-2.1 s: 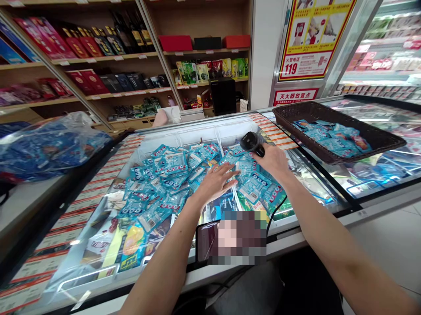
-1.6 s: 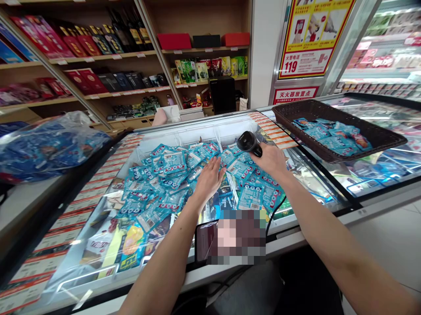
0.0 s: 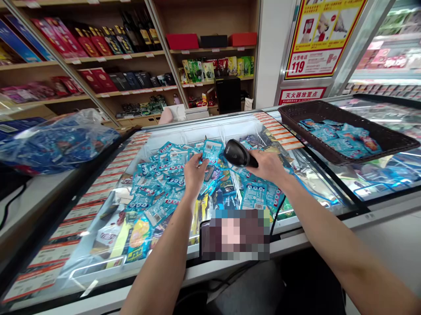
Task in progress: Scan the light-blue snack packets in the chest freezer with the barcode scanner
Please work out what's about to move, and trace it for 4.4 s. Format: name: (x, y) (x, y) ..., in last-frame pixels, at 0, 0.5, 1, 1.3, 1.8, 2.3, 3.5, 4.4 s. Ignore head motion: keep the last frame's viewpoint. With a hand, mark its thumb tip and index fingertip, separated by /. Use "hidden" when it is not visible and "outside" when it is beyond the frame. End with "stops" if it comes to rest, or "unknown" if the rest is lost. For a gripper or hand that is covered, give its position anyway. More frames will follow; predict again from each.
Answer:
black handheld barcode scanner: (239, 155) (235, 161) (235, 161) (236, 158) (240, 154) (247, 147) (248, 146) (242, 153)
light-blue snack packet: (212, 151) (214, 154) (214, 153) (215, 153) (159, 157) (161, 175) hidden hidden
left hand: (209, 160)/(206, 155) (211, 161)/(208, 156) (211, 161)/(208, 156) (212, 161)/(209, 155) (167, 154)/(158, 149) (214, 161)/(212, 156) (218, 163)/(217, 157) (210, 162)/(203, 152)
right hand: (248, 165)/(248, 155) (244, 170)/(244, 159) (244, 171)/(244, 160) (245, 169)/(246, 159) (248, 165)/(250, 156) (253, 159)/(257, 151) (254, 157)/(258, 151) (249, 164)/(251, 156)

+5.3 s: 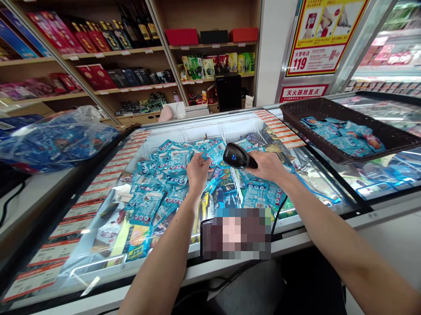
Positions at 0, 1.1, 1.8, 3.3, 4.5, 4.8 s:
black handheld barcode scanner: (238, 157) (243, 150) (246, 146) (244, 149) (238, 157) (238, 156)
light-blue snack packet: hidden hidden (239, 179) (226, 162) (218, 154) (218, 153)
right hand: (247, 167)/(248, 158) (250, 161)/(253, 153) (253, 157)/(257, 150) (251, 160)/(253, 152) (247, 167)/(248, 158) (248, 167)/(248, 157)

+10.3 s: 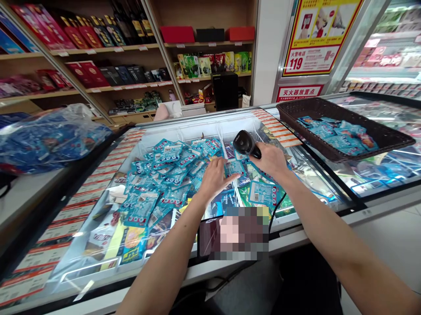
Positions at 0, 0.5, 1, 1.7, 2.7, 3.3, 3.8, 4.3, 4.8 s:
black handheld barcode scanner: (246, 144) (242, 147) (235, 156) (235, 158) (240, 151) (244, 146) (245, 144) (237, 156) (233, 166)
light-blue snack packet: (234, 168) (221, 156) (215, 154) (215, 154) (204, 152) (221, 163) (221, 163) hidden hidden
light-blue snack packet: (264, 194) (264, 194) (264, 194) (264, 194) (264, 194) (264, 194) (250, 181) (213, 155) (211, 154)
left hand: (238, 176)/(230, 161) (219, 164)/(215, 155) (212, 162)/(210, 154) (213, 162)/(210, 154) (203, 162)/(204, 155) (254, 194)/(255, 179) (245, 183)/(240, 176) (211, 159)/(208, 155) (207, 159)/(203, 155)
right hand: (251, 155)/(257, 150) (249, 159)/(252, 151) (245, 166)/(245, 156) (245, 167)/(244, 158) (248, 162)/(251, 154) (250, 157)/(253, 150) (251, 155)/(255, 148) (247, 165)/(247, 155) (244, 173)/(244, 166)

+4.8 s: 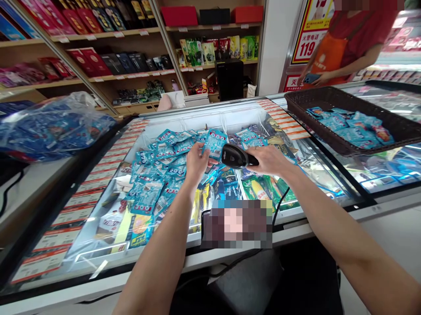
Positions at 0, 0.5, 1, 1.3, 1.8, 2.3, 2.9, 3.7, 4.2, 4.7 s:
black handheld barcode scanner: (237, 157) (237, 158) (237, 157) (248, 142) (272, 133) (275, 132) (290, 121) (287, 123) (285, 124) (271, 131)
light-blue snack packet: hidden hidden hidden hidden hidden hidden (257, 141) (259, 150) (251, 141) (239, 137)
left hand: (211, 150)/(206, 145) (211, 150)/(207, 145) (210, 150)/(206, 144) (206, 150)/(203, 141) (230, 163)/(233, 156) (232, 158)/(235, 149) (267, 148)/(258, 131) (266, 160)/(262, 143) (258, 144)/(243, 143) (238, 144)/(231, 137)
right hand: (249, 164)/(248, 158) (249, 166)/(246, 158) (249, 164)/(248, 157) (255, 153)/(257, 145) (272, 145)/(278, 140) (274, 143)/(282, 139) (288, 131)/(293, 134) (286, 133)/(291, 135) (284, 134)/(289, 134) (273, 142)/(280, 139)

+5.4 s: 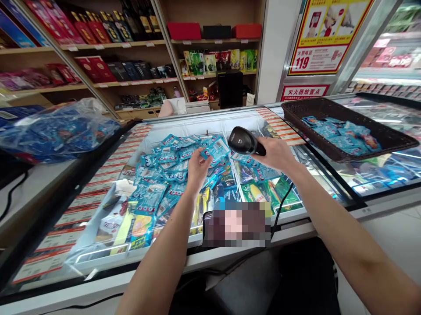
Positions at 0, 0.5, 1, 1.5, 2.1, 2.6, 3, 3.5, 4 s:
black handheld barcode scanner: (245, 143) (241, 153) (240, 156) (240, 155) (252, 145) (264, 140) (261, 141) (260, 142) (257, 144)
light-blue snack packet: (216, 151) (218, 152) (219, 153) (219, 153) (202, 154) hidden hidden hidden hidden
light-blue snack packet: hidden hidden hidden hidden (244, 157) (244, 157) (244, 157) (244, 158) (231, 154)
left hand: (214, 158)/(209, 151) (216, 158)/(211, 151) (216, 159)/(211, 151) (216, 159)/(211, 151) (202, 157)/(191, 145) (215, 163)/(215, 158) (232, 163)/(237, 155) (241, 163)/(242, 153) (232, 153)/(228, 150)
right hand: (253, 155)/(256, 146) (249, 163)/(251, 157) (249, 165)/(249, 157) (250, 165)/(250, 157) (256, 156)/(261, 150) (265, 149)/(272, 146) (263, 151)/(270, 148) (262, 151)/(269, 148) (260, 154)/(267, 150)

